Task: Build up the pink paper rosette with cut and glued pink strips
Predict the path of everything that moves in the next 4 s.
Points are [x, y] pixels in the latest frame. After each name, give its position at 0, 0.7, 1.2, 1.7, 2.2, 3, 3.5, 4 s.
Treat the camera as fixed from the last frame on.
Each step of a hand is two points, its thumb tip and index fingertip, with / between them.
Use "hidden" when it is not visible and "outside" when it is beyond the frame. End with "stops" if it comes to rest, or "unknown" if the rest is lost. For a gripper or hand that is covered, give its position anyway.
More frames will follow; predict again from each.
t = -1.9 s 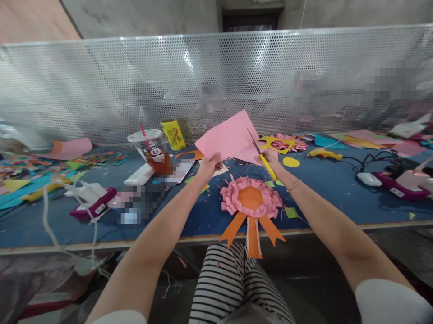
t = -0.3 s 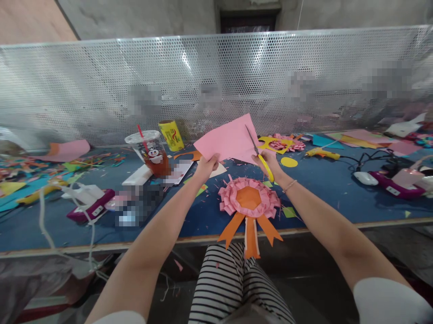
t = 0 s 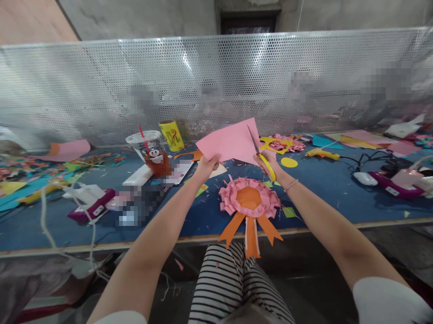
pink paper sheet: [229, 142] [230, 144] [231, 146] [233, 147] [234, 148] [228, 146] [219, 137] [223, 139]
left hand: [221, 155]/[219, 158] [223, 156]/[221, 160] [223, 158]/[222, 165] [225, 160]/[223, 166] [225, 160]/[224, 167] [222, 160]/[222, 164] [218, 155]/[218, 157] [223, 156]/[222, 159]

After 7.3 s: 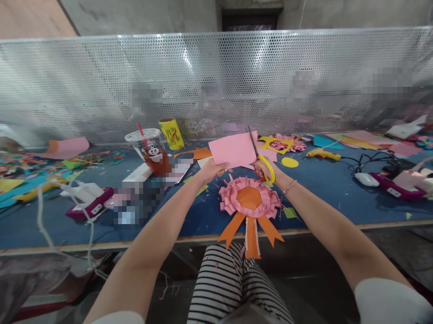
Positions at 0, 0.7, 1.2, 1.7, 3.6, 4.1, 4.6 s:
pink paper sheet: [233, 150] [233, 153] [231, 150] [215, 136] [225, 142] [228, 145] [229, 146]
left hand: [231, 164]/[229, 167] [230, 167]/[228, 169] [228, 163]/[227, 165] [220, 154]/[219, 153] [226, 160]/[228, 162] [230, 162]/[230, 164] [233, 165]/[232, 167]

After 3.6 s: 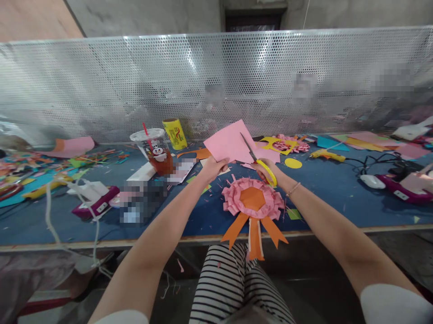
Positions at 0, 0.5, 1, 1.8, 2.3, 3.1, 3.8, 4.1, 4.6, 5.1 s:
pink paper sheet: [229, 142] [232, 145] [233, 146] [233, 149] [236, 152] [229, 147] [225, 143] [226, 143] [225, 141] [228, 144]
left hand: [230, 160]/[231, 162] [233, 162]/[233, 164] [236, 166]/[235, 167] [236, 168]/[235, 169] [238, 171]/[236, 170] [233, 163]/[233, 162] [233, 158]/[233, 162] [232, 157]/[233, 161] [230, 157]/[232, 162] [233, 159]/[233, 167]

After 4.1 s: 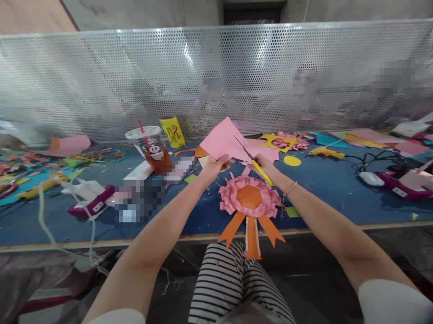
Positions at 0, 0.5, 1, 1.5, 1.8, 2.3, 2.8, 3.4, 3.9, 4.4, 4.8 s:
pink paper sheet: [224, 140] [223, 139] [226, 142] [226, 143] [228, 145] [228, 146] [230, 147] [234, 151] [234, 152] [236, 155] [219, 142]
left hand: [229, 155]/[231, 159] [228, 155]/[230, 160] [231, 157]/[231, 166] [232, 158]/[231, 166] [234, 161]/[233, 168] [235, 162]/[233, 167] [237, 165]/[235, 169] [239, 169]/[235, 177] [239, 169]/[236, 177] [240, 171]/[237, 176] [230, 156]/[229, 156]

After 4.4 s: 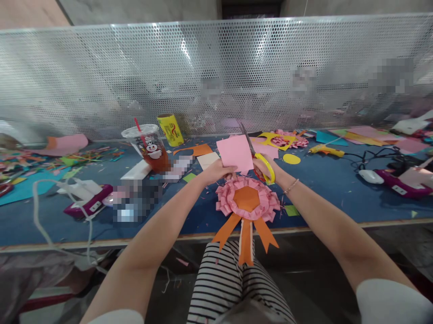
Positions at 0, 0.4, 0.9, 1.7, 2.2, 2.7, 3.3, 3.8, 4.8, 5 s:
pink paper sheet: [235, 153] [217, 140] [213, 137] [216, 141] [217, 141] [216, 139] [220, 140] [224, 143] stops
yellow-handled scissors: [256, 155] [257, 154] [252, 160] stops
left hand: [238, 169]/[235, 174] [228, 154]/[228, 154] [225, 152]/[223, 152] [229, 154]/[226, 155] [231, 155]/[229, 156] [230, 155]/[227, 156] [231, 156]/[230, 159] [235, 159]/[231, 163] [235, 161]/[232, 169] [235, 160]/[231, 168]

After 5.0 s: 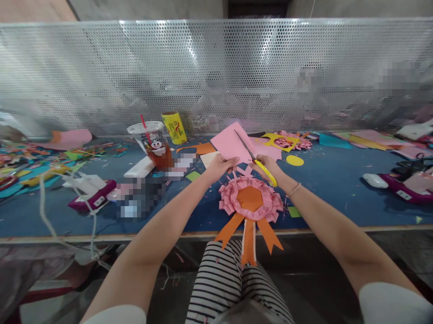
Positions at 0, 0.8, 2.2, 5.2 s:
pink paper sheet: [231, 144] [234, 148] [226, 145] [211, 158]
yellow-handled scissors: [256, 160] [256, 160] [265, 152] [270, 171]
right hand: [250, 165]/[256, 167] [251, 168]/[255, 168] [260, 158]/[265, 157] unknown

